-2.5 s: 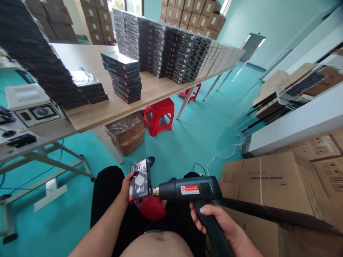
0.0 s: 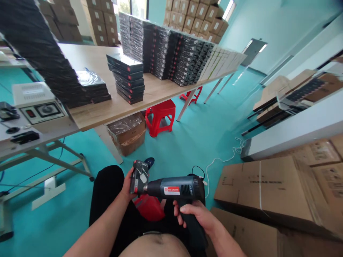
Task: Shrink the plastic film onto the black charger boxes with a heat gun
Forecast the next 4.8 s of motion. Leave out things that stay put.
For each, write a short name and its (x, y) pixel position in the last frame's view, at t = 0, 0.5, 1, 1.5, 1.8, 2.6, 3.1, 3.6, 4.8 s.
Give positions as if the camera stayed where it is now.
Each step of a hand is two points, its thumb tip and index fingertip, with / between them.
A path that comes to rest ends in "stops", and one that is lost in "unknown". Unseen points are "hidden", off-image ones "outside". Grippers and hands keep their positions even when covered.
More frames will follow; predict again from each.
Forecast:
dark blue heat gun: (181, 190) (172, 172) (179, 183) (184, 181) (192, 178) (174, 190) (170, 188) (176, 170) (178, 190)
black charger box in plastic film: (139, 177) (142, 180) (139, 173) (139, 172) (144, 180) (146, 178) (143, 174) (145, 182) (140, 174)
left hand: (136, 168)/(146, 170) (137, 171)/(144, 175) (131, 168)/(139, 167) (131, 168)/(141, 166) (140, 170)/(150, 173) (142, 171)/(150, 175) (137, 169)/(146, 171) (142, 171)/(149, 174) (137, 168)/(144, 168)
right hand: (181, 207)/(175, 202) (172, 186)/(168, 183) (177, 202)/(171, 198) (183, 197)/(177, 195) (191, 188)/(185, 186) (176, 206)/(169, 202) (171, 208)/(168, 206) (174, 188)/(169, 185) (182, 206)/(176, 202)

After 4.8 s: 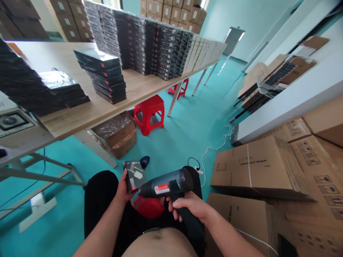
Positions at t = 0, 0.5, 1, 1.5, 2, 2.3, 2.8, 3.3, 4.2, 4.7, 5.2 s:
dark blue heat gun: (173, 185) (175, 173) (168, 181) (171, 172) (174, 175) (171, 168) (165, 179) (182, 176) (182, 184) (182, 174) (180, 171)
black charger box in plastic film: (135, 176) (133, 175) (132, 175) (135, 173) (135, 174) (134, 174) (130, 176) (134, 173) (135, 176) (143, 185) (142, 184)
left hand: (130, 170)/(137, 169) (129, 171)/(136, 172) (129, 170)/(133, 172) (126, 171)/(132, 172) (126, 171)/(132, 172) (126, 171)/(131, 172) (127, 172)/(131, 173) (131, 177)/(134, 171) (132, 179)/(133, 176) (138, 181)/(137, 181) unknown
right hand: (177, 200)/(171, 198) (171, 192)/(168, 189) (169, 198)/(164, 195) (168, 189)/(165, 187) (171, 192)/(167, 189) (168, 185)/(165, 183) (163, 197)/(158, 193) (182, 190)/(177, 187) (182, 201)/(176, 198) (182, 188)/(177, 186) (180, 185)/(175, 183)

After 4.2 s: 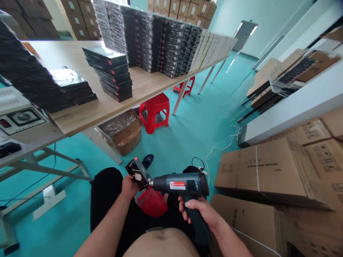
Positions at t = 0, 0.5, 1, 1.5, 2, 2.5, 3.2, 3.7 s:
dark blue heat gun: (185, 185) (186, 175) (184, 171) (180, 180) (175, 183) (177, 196) (191, 175) (186, 170)
black charger box in plastic film: (138, 173) (146, 183) (145, 182) (143, 182) (141, 179) (139, 176) (141, 181) (143, 182)
right hand: (186, 201)/(179, 198) (186, 189)/(181, 186) (184, 186)/(178, 183) (180, 201)/(175, 197) (178, 201)/(173, 197) (182, 216)/(178, 211) (190, 185)/(184, 184) (185, 180)/(179, 180)

